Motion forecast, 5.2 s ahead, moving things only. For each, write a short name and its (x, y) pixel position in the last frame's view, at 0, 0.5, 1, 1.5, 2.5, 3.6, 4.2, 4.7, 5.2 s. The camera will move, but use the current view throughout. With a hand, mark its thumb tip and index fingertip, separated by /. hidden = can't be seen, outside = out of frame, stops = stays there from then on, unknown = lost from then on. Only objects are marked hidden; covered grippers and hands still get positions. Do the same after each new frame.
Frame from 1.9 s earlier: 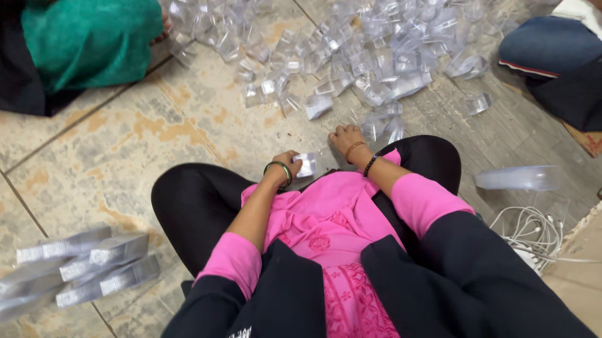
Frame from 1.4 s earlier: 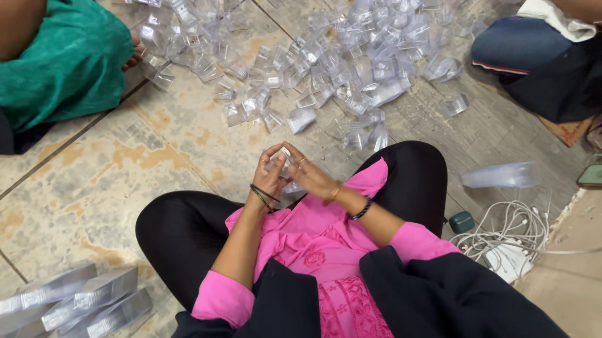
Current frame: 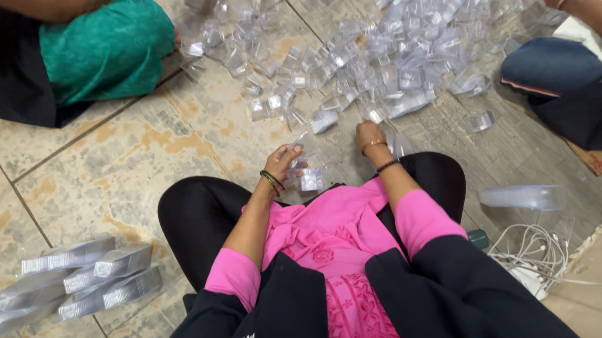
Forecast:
stack of clear plastic cups: (311, 179) (311, 179) (311, 179) (311, 179) (311, 179) (313, 173) (313, 173) (310, 161) (307, 150)
few nested clear plastic cups: (295, 156) (312, 148) (312, 172) hidden hidden hidden hidden hidden hidden
short stack of clear plastic cups: (324, 121) (324, 121) (324, 121) (323, 114) (306, 149) hidden hidden hidden hidden
left hand: (297, 149)/(300, 148) (311, 160)/(304, 141) (288, 142)/(275, 134) (294, 142)/(278, 134) (317, 156)/(313, 137) (270, 130)/(297, 138) (293, 181)/(302, 146) (321, 180)/(312, 161) (281, 141)/(298, 144)
right hand: (358, 126)/(358, 124) (318, 156)/(313, 155) (313, 176)/(309, 169) (319, 107)/(329, 105) (321, 157)/(319, 154) (317, 184)/(311, 173) (337, 137)/(330, 133) (310, 165)/(307, 153) (325, 148)/(321, 139)

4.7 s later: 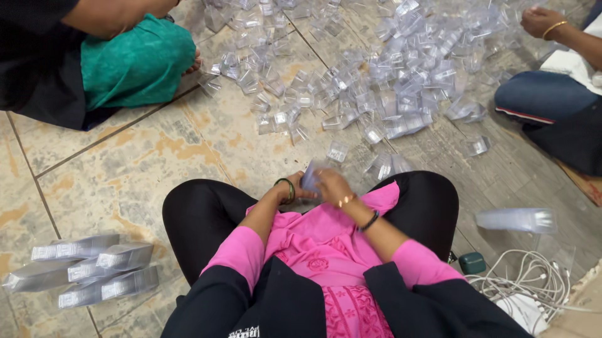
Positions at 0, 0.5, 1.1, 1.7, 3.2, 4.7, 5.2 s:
stack of clear plastic cups: (311, 177) (309, 165) (307, 191) hidden (131, 236) hidden hidden
stack of clear plastic cups: hidden hidden hidden hidden (317, 173) (316, 185) (316, 185)
left hand: (322, 196)/(314, 177) (285, 155)/(301, 160) (285, 172)/(306, 182) (179, 168)/(172, 164) (284, 163)/(274, 153) (301, 161)/(301, 152) (309, 165)/(307, 150)
right hand: (311, 181)/(309, 169) (327, 165)/(324, 156) (324, 183)/(323, 182) (321, 161)/(322, 154) (313, 179)/(308, 170) (333, 145)/(333, 142) (318, 159)/(318, 152)

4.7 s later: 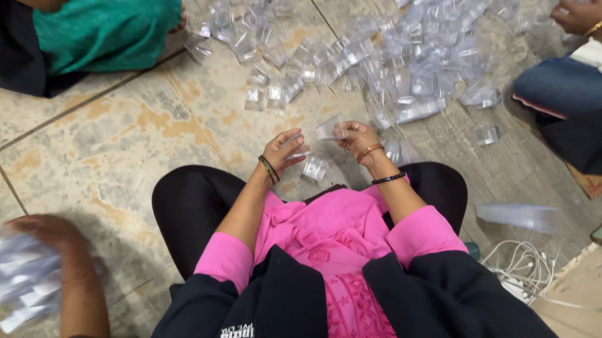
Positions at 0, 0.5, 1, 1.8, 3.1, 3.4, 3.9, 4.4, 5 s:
left hand: (301, 141)/(299, 130) (309, 146)/(306, 128) (298, 132)/(288, 115) (303, 143)/(297, 127) (311, 163)/(313, 153) (315, 166)/(315, 161) (291, 131)/(289, 129) (295, 135)/(291, 132) (301, 141)/(295, 128)
right hand: (336, 125)/(336, 121) (319, 140)/(318, 131) (329, 161)/(327, 153) (344, 125)/(344, 114) (313, 183)/(305, 174) (363, 97)/(365, 103) (294, 129)/(291, 128) (348, 88)/(348, 90) (296, 131)/(295, 128)

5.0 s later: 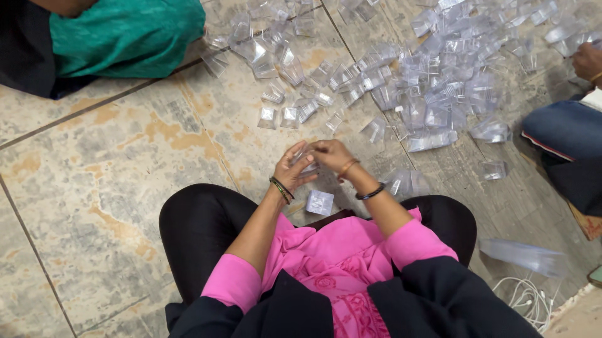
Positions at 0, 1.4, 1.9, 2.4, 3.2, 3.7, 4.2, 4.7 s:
left hand: (309, 159)/(303, 144) (310, 150)/(314, 138) (297, 141)/(295, 140) (301, 150)/(300, 150) (295, 146)/(306, 136) (259, 126)/(263, 126) (253, 133)/(254, 134) (253, 138)/(252, 137)
right hand: (305, 149)/(304, 145) (335, 179)/(331, 171) (327, 153)/(327, 145) (325, 115)/(332, 99) (305, 170)/(306, 140) (495, 197)/(522, 191) (526, 231)/(549, 233) (529, 229)/(551, 231)

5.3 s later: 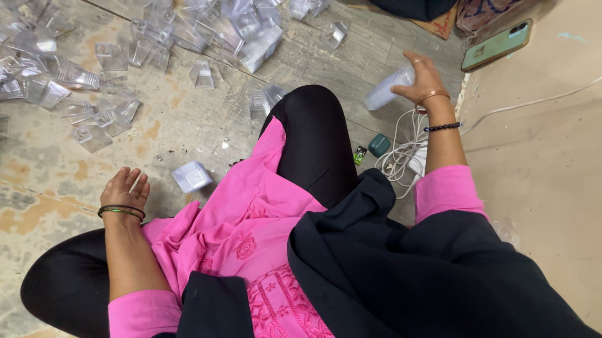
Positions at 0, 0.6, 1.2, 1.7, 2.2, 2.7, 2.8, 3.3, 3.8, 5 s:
few nested clear plastic cups: hidden hidden hidden (203, 156) (140, 174) (151, 178) (144, 181) (131, 184) (162, 163) (155, 162)
left hand: (123, 164)/(125, 165) (126, 167)/(127, 165) (134, 163)/(134, 160) (180, 166)/(162, 139) (110, 163)/(123, 161) (123, 165)/(133, 164) (119, 168)/(124, 168) (108, 172)/(108, 172) (131, 153)/(142, 148) (138, 149)/(141, 149)
right hand: (393, 90)/(408, 47) (361, 136)/(366, 111) (258, 104)/(259, 101) (211, 153)/(207, 150) (264, 131)/(269, 125) (206, 127)/(194, 123) (214, 141)/(207, 145) (167, 169)/(158, 170) (288, 108)/(299, 84) (144, 120)/(135, 111)

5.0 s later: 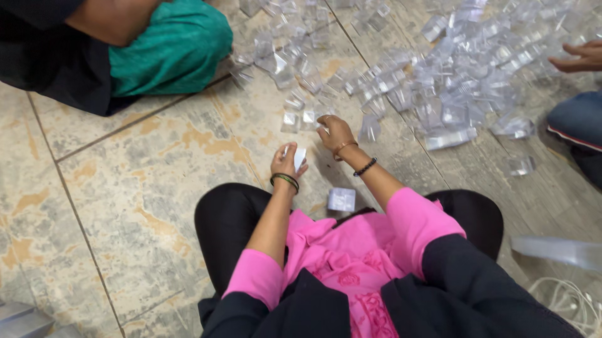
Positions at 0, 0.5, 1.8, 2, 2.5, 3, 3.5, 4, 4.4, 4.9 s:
stack of clear plastic cups: (341, 200) (341, 200) (341, 200) (341, 200) (341, 200) (345, 195) (362, 187) (374, 200) (382, 212) (377, 221)
few nested clear plastic cups: (296, 158) (307, 162) (336, 159) (352, 176) hidden hidden hidden hidden hidden hidden
left hand: (295, 142)/(293, 142) (308, 146)/(304, 145) (332, 177)/(328, 140) (323, 169)/(319, 160) (334, 171)/(338, 182) (339, 166)/(344, 191) (308, 159)/(334, 173) (325, 190)/(325, 167) (330, 199)/(330, 178) (336, 204)/(338, 176)
right hand: (315, 127)/(315, 117) (303, 95)/(304, 97) (339, 168)/(338, 159) (357, 195)/(351, 189) (343, 140)/(344, 128) (349, 190)/(351, 180) (372, 177)/(368, 166) (374, 197)/(378, 169) (374, 194)/(382, 176) (374, 209)/(379, 175)

